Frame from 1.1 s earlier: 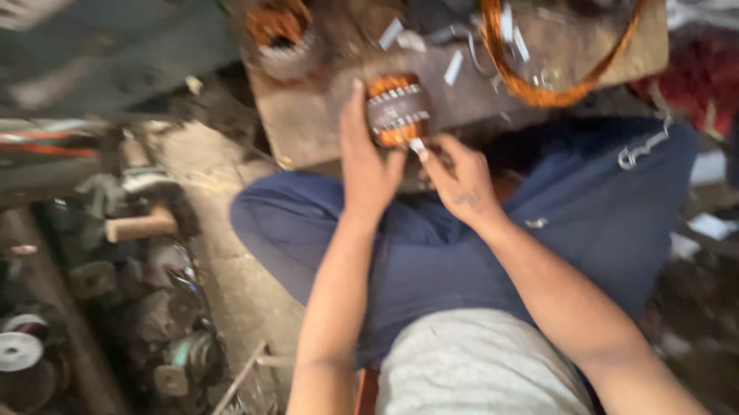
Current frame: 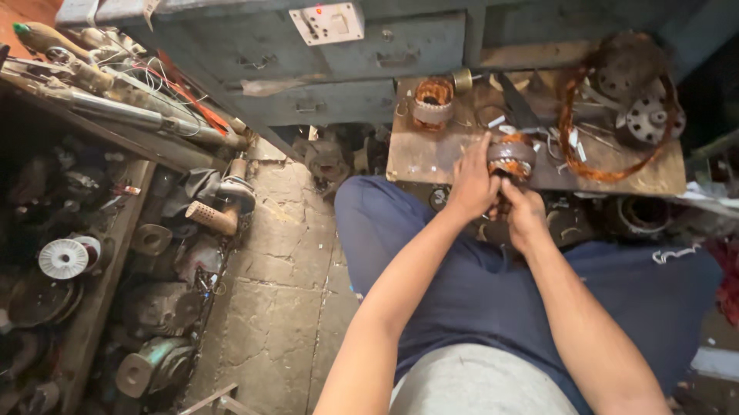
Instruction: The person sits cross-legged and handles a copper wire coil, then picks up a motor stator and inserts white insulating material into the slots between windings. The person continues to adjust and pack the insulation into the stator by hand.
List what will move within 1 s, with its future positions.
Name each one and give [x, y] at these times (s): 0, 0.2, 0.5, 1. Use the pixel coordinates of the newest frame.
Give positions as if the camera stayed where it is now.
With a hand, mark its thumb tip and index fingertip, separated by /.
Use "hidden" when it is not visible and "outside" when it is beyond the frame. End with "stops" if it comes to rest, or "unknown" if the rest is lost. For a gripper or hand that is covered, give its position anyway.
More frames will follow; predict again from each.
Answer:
left hand: [496, 175]/[485, 131] [500, 177]/[502, 133] [504, 176]/[518, 127] [504, 168]/[519, 116]
right hand: [505, 181]/[495, 187] [507, 184]/[497, 187] [508, 188]/[500, 197] [508, 201]/[500, 211]

